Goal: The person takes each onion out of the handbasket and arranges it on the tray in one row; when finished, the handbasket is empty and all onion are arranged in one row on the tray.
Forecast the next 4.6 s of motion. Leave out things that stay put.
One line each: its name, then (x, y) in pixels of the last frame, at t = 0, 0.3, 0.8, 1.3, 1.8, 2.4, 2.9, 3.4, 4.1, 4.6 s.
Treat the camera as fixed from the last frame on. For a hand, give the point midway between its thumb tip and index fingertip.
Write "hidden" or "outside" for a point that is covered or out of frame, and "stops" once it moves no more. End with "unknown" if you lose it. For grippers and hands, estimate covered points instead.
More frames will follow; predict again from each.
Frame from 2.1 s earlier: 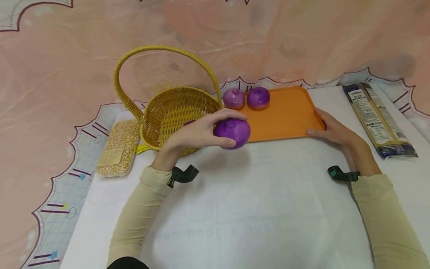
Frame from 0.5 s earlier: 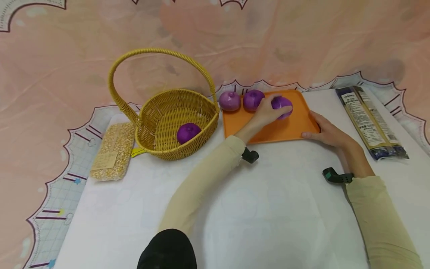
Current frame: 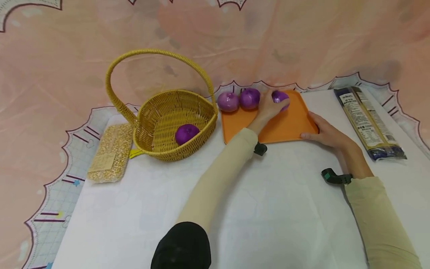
left hand: (278, 94) (280, 91) (277, 87) (271, 87) (272, 87) (300, 112) (217, 157) (166, 114) (180, 124) (186, 126)

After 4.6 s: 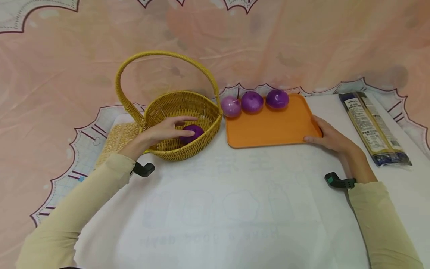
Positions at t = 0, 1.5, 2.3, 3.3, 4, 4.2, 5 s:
dark purple onion: (192, 134) (186, 125) (219, 133) (246, 119) (249, 107) (250, 105) (295, 95)
left hand: (191, 127) (187, 123) (217, 131) (244, 113) (249, 101) (249, 98) (294, 88)

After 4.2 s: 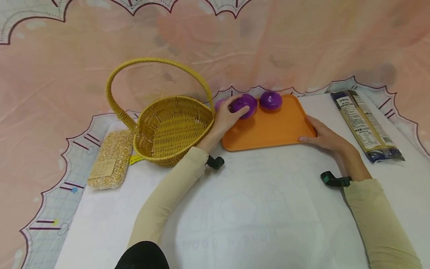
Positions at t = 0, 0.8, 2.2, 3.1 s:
dark purple onion: (243, 108) (287, 95) (294, 102) (294, 101)
left hand: (242, 101) (286, 89) (295, 97) (295, 98)

